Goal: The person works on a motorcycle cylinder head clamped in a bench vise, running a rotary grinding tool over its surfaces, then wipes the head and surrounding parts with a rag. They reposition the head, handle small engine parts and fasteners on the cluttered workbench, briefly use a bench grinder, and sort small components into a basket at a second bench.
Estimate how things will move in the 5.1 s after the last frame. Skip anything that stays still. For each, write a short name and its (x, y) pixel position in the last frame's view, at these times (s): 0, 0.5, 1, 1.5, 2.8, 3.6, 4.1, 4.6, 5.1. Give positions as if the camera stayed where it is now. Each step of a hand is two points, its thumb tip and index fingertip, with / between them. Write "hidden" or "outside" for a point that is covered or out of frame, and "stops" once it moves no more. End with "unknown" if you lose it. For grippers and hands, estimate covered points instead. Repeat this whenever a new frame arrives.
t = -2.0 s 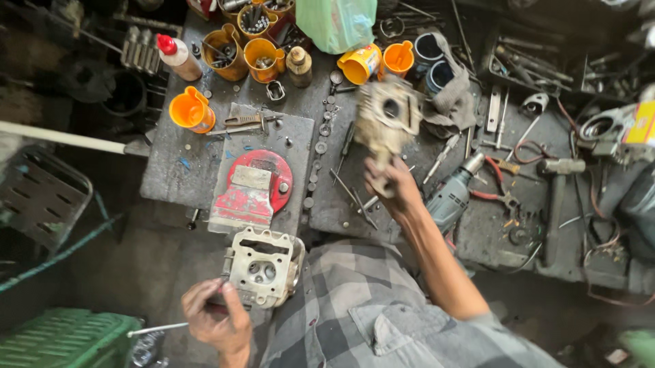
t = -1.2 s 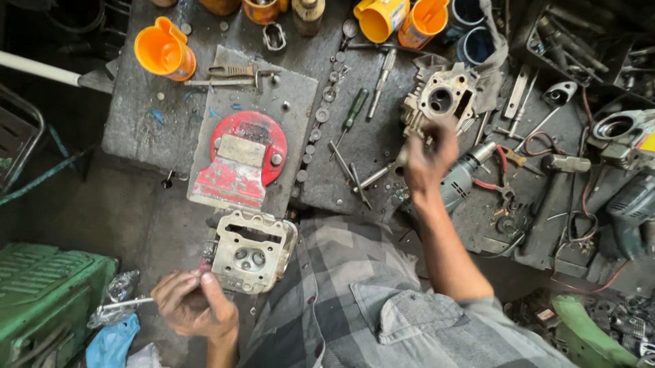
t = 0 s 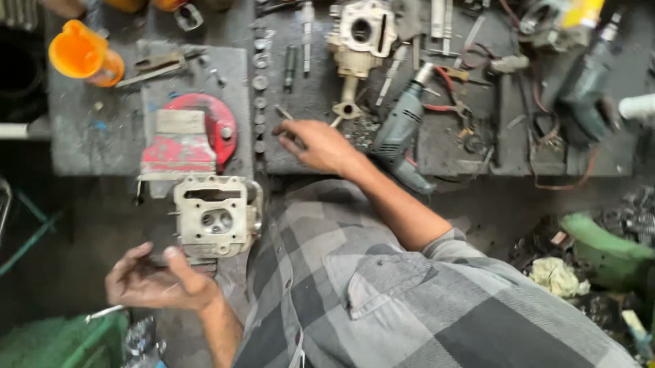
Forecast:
shiny engine valve: hidden hidden hidden (421, 56) (444, 115) (411, 67) (416, 60) (422, 53) (422, 53)
left hand: (169, 250)/(127, 264) (219, 253)/(186, 255) (327, 216)/(318, 206) (368, 128)/(363, 106) (435, 110)/(422, 89) (375, 146)/(372, 131) (378, 149)/(376, 135) (357, 144)/(351, 133) (347, 133)/(341, 121)
right hand: (281, 143)/(279, 133) (333, 186)/(331, 163) (376, 174)/(391, 127) (380, 155)/(376, 131) (436, 122)/(448, 119) (405, 69)/(406, 72) (395, 70)/(398, 55) (407, 90)/(411, 72) (534, 60)/(537, 57)

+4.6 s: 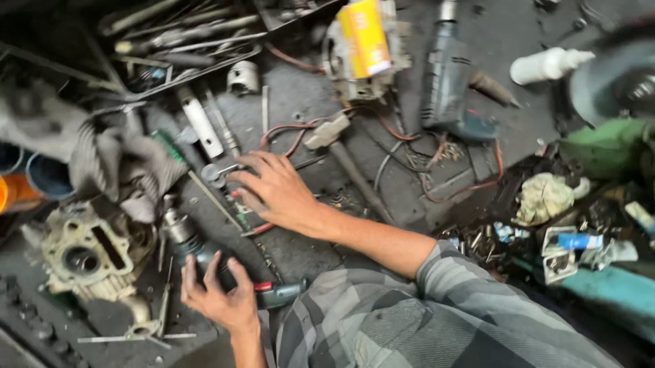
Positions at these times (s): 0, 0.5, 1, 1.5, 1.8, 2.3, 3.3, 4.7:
cylinder head with long curved pipe: (363, 56) (363, 56) (330, 66) (293, 74) (296, 73) (301, 77) stops
small yellow carton: (364, 38) (364, 38) (295, 84) (250, 138) stops
left hand: (230, 260)/(215, 255) (215, 251)/(199, 247) (208, 247)/(192, 246) (213, 253)/(198, 247) (219, 253)/(204, 247) (224, 252)/(210, 245) stops
right hand: (242, 191)/(233, 172) (389, 48)/(397, 34) (316, 86)/(334, 70) (254, 109)/(261, 85) (266, 112)/(273, 87) (363, 60)/(370, 47) (364, 47)/(365, 38) (425, 45)/(417, 20)

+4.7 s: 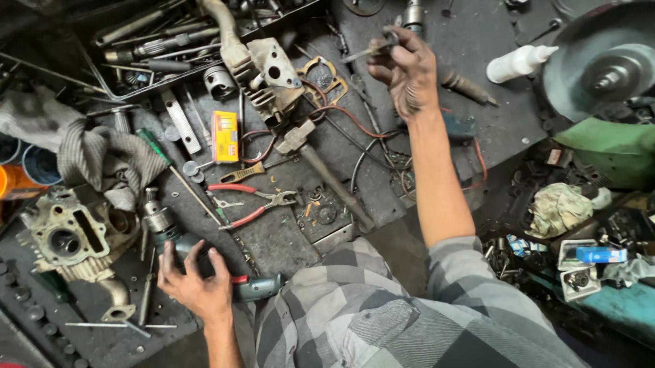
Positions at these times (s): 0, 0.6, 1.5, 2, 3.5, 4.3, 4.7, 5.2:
dark engine valve: (372, 48) (387, 63) (338, 187) (400, 57) hidden hidden hidden hidden
white squeeze bottle: (519, 63) (519, 63) (519, 63) (519, 63) (519, 63) (519, 63) (519, 63) (491, 38)
left hand: (212, 252)/(200, 244) (212, 252)/(199, 245) (212, 245)/(196, 239) (211, 245)/(196, 238) (212, 224)/(196, 221) (427, 137)/(427, 114) (435, 85)/(422, 34) (427, 64)/(420, 25)
right hand: (397, 49)/(390, 28) (411, 65)/(398, 46) (335, 196)/(368, 161) (378, 47)/(390, 41) (337, 240)/(332, 217) (479, 207)/(483, 189) (501, 203)/(500, 192) (490, 147)/(496, 135)

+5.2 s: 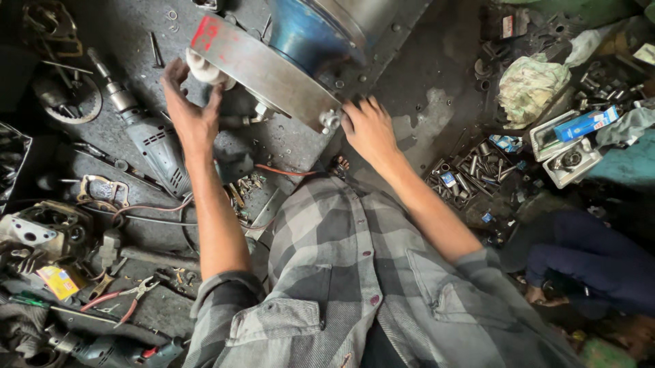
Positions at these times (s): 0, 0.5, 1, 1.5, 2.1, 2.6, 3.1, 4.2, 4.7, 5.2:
white squeeze bottle: (208, 70) (162, 70) (181, 75) (156, 73) stops
left hand: (223, 85)/(180, 62) (196, 71)/(137, 55) (215, 81)/(156, 63) (256, 102)/(246, 94) (292, 93)/(265, 56) (262, 77)/(230, 19) (318, 112)/(302, 96) outside outside outside
right hand: (344, 118)/(344, 102) (349, 119)/(347, 95) (408, 81)/(414, 78) (374, 2)/outside (361, 10)/outside (368, 26)/(400, 16) (359, 30)/(391, 22) (400, 22)/(414, 14) (425, 31)/(430, 18) (383, 11)/outside

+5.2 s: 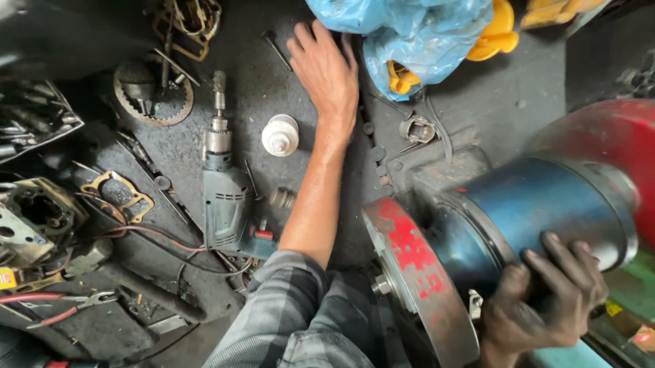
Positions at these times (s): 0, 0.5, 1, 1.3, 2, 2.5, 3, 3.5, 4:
engine valve with grey head: hidden hidden (326, 215) (340, 322) (307, 335) hidden hidden hidden hidden
left hand: (343, 38)/(322, 25) (350, 24)/(339, 15) (310, 234)/(315, 198) (330, 340)/(332, 298) (301, 345)/(287, 330) (207, 365)/(208, 350) outside outside outside
right hand: (522, 258)/(533, 254) (494, 201)/(505, 199) (504, 323)/(522, 340) (378, 335)/(383, 334) (323, 344)/(312, 330) (239, 142)/(225, 123) (197, 184)/(181, 172) (33, 219)/outside (41, 330)/outside

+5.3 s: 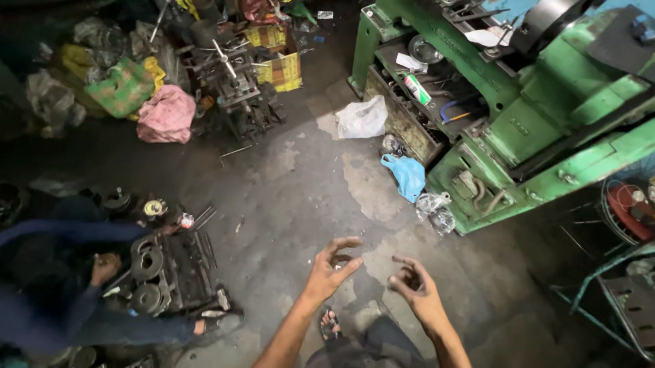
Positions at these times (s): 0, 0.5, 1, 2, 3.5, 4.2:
left hand: (356, 262)/(354, 242) (333, 168)/(320, 149) (297, 103)/(314, 113) outside outside outside
right hand: (393, 280)/(394, 261) (391, 162)/(380, 156) (343, 63)/(339, 61) outside outside outside

